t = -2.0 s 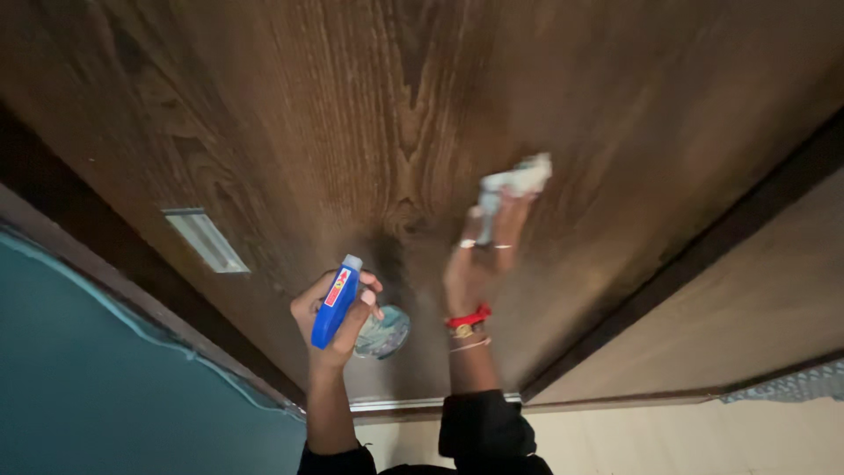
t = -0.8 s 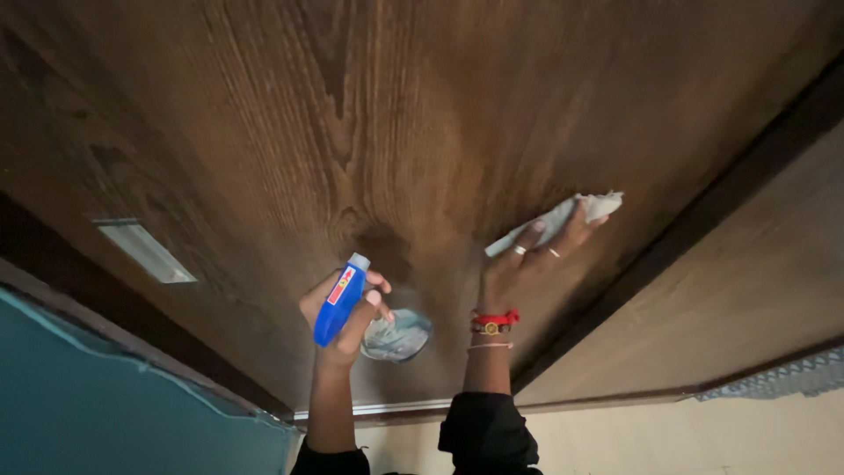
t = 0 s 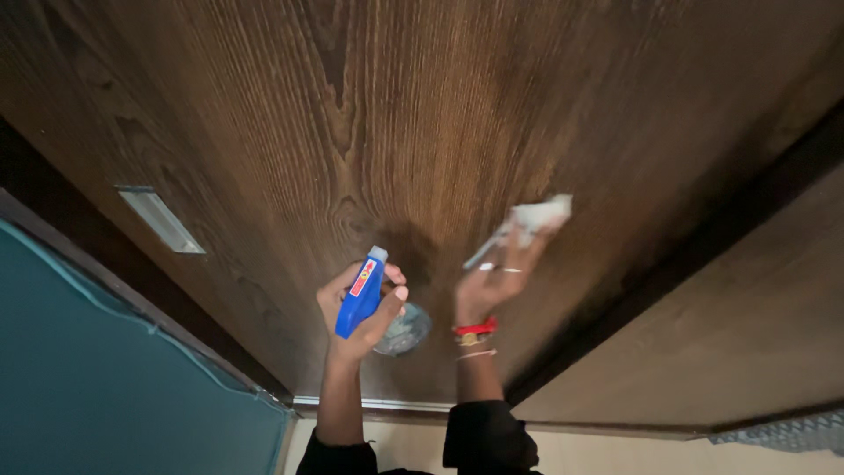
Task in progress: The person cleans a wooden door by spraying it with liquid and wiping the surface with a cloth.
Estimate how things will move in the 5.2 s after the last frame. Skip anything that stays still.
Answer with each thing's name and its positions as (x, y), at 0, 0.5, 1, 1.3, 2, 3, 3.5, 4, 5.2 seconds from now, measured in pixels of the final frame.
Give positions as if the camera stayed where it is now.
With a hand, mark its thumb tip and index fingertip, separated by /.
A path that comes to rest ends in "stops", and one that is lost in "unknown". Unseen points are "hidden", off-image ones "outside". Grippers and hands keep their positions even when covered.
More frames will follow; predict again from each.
spray bottle with blue trigger head: (373, 306) (367, 295) (371, 271) (361, 278) (351, 274) (375, 273) (371, 276) (368, 279) (399, 283)
white cloth: (530, 219) (565, 204) (522, 179) (495, 190) (457, 182) (541, 177) (557, 178) (572, 199) (554, 195)
left hand: (401, 288)/(394, 274) (391, 274)/(386, 259) (391, 248)/(383, 226) (380, 254)/(374, 235) (371, 252)/(369, 235) (397, 250)/(395, 238) (392, 255)/(389, 239) (387, 257)/(384, 243) (419, 260)/(418, 244)
right hand: (502, 240)/(520, 217) (548, 220)/(565, 195) (515, 203)/(520, 188) (479, 221)/(501, 191) (453, 211)/(469, 181) (527, 195)/(553, 171) (544, 193)/(576, 168) (566, 203)/(606, 186) (545, 217)/(571, 191)

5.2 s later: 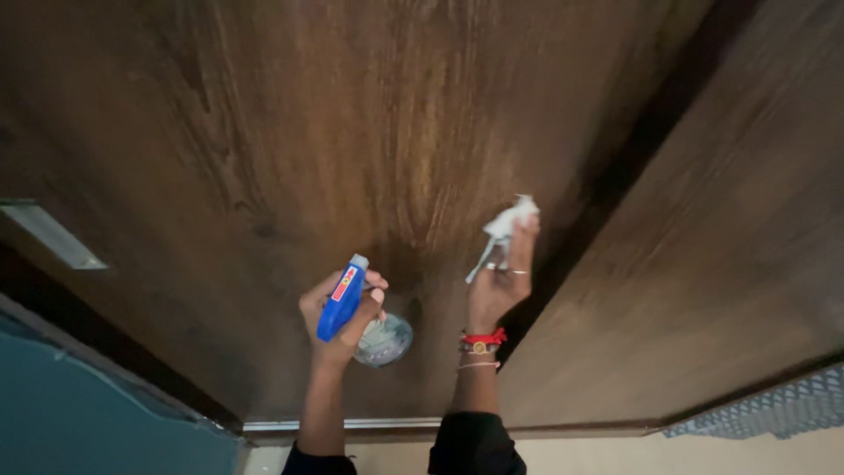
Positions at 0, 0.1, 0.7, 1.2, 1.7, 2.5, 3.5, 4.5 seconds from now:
spray bottle with blue trigger head: (356, 315) (363, 316) (369, 322) (352, 326) (278, 313) (194, 297) (125, 308) (251, 292)
white cloth: (506, 224) (535, 232) (519, 229) (473, 250) (364, 235) (296, 213) (267, 154) (408, 222)
left hand: (377, 292)/(375, 276) (384, 293)/(383, 277) (389, 299)/(387, 285) (371, 304)/(369, 288) (300, 292)/(300, 275) (219, 274)/(216, 260) (149, 285)/(150, 269) (278, 263)/(278, 250)
right hand: (499, 245)/(522, 221) (525, 247)/(554, 227) (510, 248)/(536, 226) (450, 267)/(482, 247) (349, 258)/(361, 232) (285, 235)/(317, 204) (263, 183)/(273, 162) (402, 233)/(416, 223)

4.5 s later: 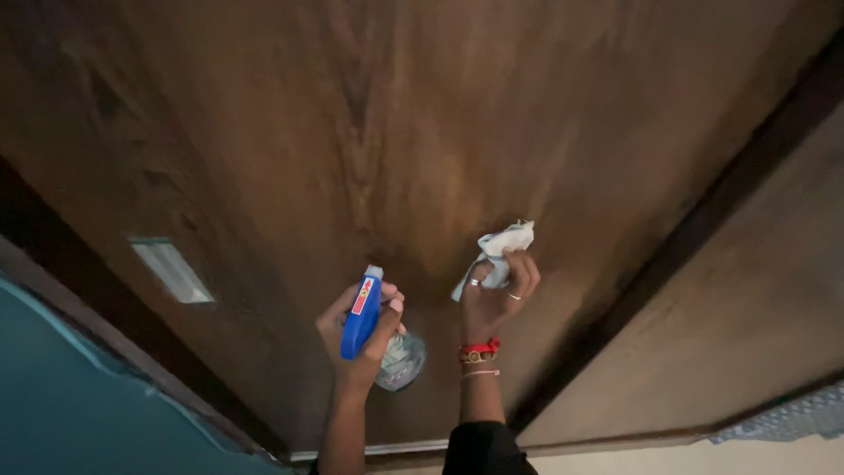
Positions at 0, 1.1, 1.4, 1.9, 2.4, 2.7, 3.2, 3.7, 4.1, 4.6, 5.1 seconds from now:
spray bottle with blue trigger head: (373, 331) (469, 347) (459, 333) (409, 319) (380, 322) (359, 318) (302, 338) (247, 353) (275, 349) (322, 338) (381, 332)
white cloth: (498, 249) (579, 256) (576, 244) (522, 243) (496, 227) (500, 207) (402, 234) (316, 240) (435, 208) (448, 225) (448, 253)
left hand: (395, 301)/(392, 288) (490, 332)/(488, 314) (479, 317)/(479, 300) (431, 299)/(429, 285) (401, 303)/(403, 289) (381, 301)/(383, 288) (324, 316)/(321, 300) (271, 326)/(265, 310) (295, 326)/(292, 310) (346, 316)/(343, 299) (398, 315)/(400, 299)
right hand: (491, 261)/(509, 250) (573, 274)/(584, 257) (565, 274)/(586, 244) (500, 259)/(522, 236) (475, 253)/(496, 226) (487, 231)/(501, 203) (400, 261)/(392, 234) (329, 267)/(303, 243) (422, 243)/(430, 213) (446, 260)/(450, 229) (463, 291)/(451, 259)

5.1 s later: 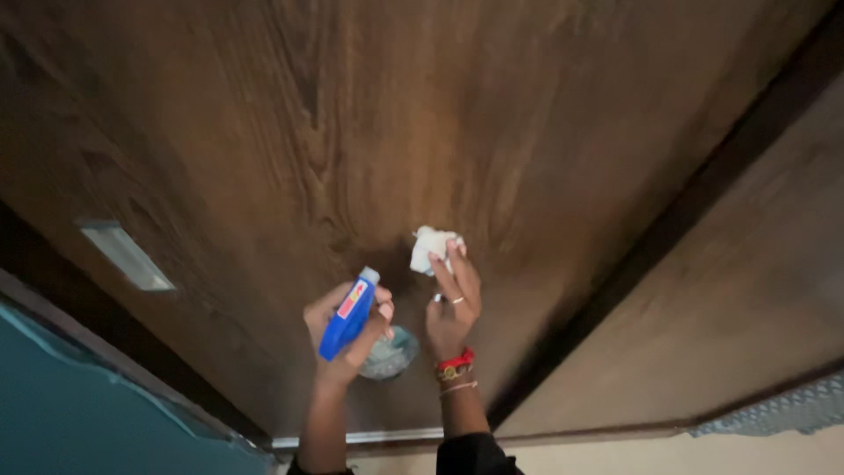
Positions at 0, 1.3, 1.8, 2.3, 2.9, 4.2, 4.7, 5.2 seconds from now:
spray bottle with blue trigger head: (361, 331) (398, 327) (397, 331) (415, 316) (430, 319) (318, 320) (269, 320) (198, 329)
white cloth: (435, 249) (554, 232) (536, 228) (562, 192) (546, 202) (438, 223) (382, 219) (259, 233)
left hand: (381, 313)/(383, 297) (421, 305)/(421, 291) (417, 303)/(415, 290) (433, 290)/(435, 278) (446, 292)/(446, 280) (338, 295)/(335, 280) (288, 291)/(286, 279) (219, 298)/(215, 283)
right hand: (449, 289)/(438, 256) (541, 243)/(639, 268) (527, 241)/(595, 228) (546, 214)/(574, 194) (540, 227)/(554, 203) (427, 240)/(454, 217) (378, 242)/(392, 217) (270, 256)/(265, 230)

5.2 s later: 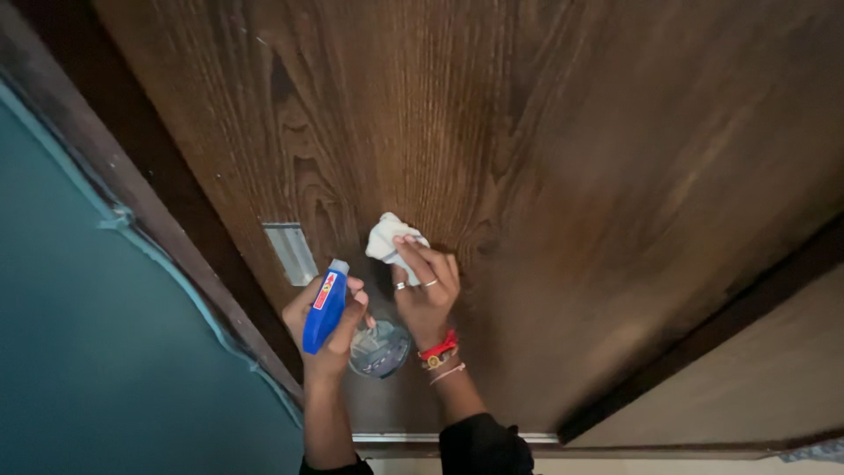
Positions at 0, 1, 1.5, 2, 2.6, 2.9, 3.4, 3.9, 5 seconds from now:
spray bottle with blue trigger head: (343, 323) (380, 316) (402, 324) (415, 331) (442, 327) (466, 324) (493, 327) (484, 341) (412, 340)
white cloth: (394, 240) (561, 201) (566, 230) (539, 255) (525, 249) (660, 214) (648, 219) (624, 237) (496, 224)
left hand: (360, 297)/(356, 283) (398, 296)/(397, 279) (420, 301)/(421, 291) (434, 312)/(433, 299) (464, 306)/(462, 293) (485, 305)/(487, 290) (513, 305)/(512, 292) (501, 318)/(500, 306) (427, 319)/(426, 303)
right hand: (400, 262)/(401, 238) (540, 218)/(579, 202) (541, 240)/(574, 219) (535, 278)/(545, 248) (529, 265)/(522, 247) (636, 235)/(667, 203) (636, 245)/(660, 208) (601, 250)/(639, 222) (486, 246)/(481, 219)

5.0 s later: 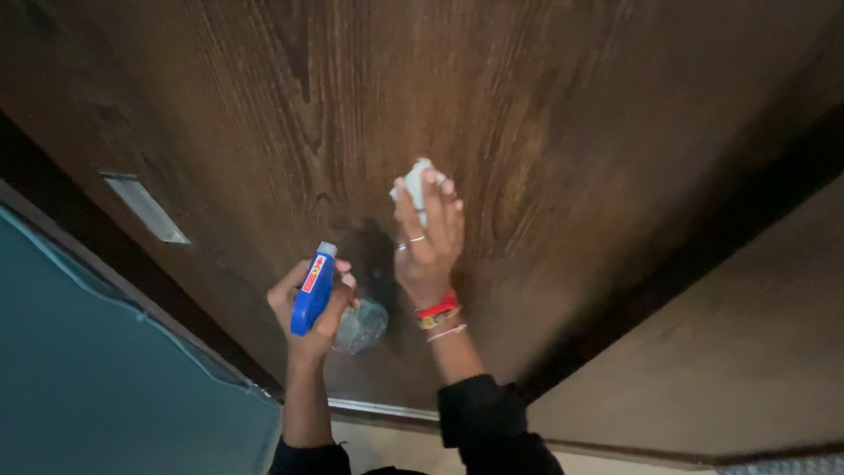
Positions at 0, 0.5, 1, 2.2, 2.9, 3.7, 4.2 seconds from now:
spray bottle with blue trigger head: (328, 303) (279, 313) (269, 316) (280, 313) (277, 310) (200, 311) (131, 333)
white cloth: (418, 187) (477, 167) (490, 237) (416, 222) (404, 198) (382, 193) (337, 189)
left hand: (345, 283)/(345, 267) (298, 293)/(297, 277) (289, 300)/(289, 283) (303, 296)/(297, 276) (299, 292)/(296, 273) (231, 280)/(226, 266) (159, 309)/(156, 293)
right hand: (408, 209)/(402, 182) (453, 179)/(479, 148) (496, 232)/(529, 223) (411, 248)/(412, 212) (411, 217)/(390, 198) (379, 206)/(377, 171) (338, 190)/(343, 162)

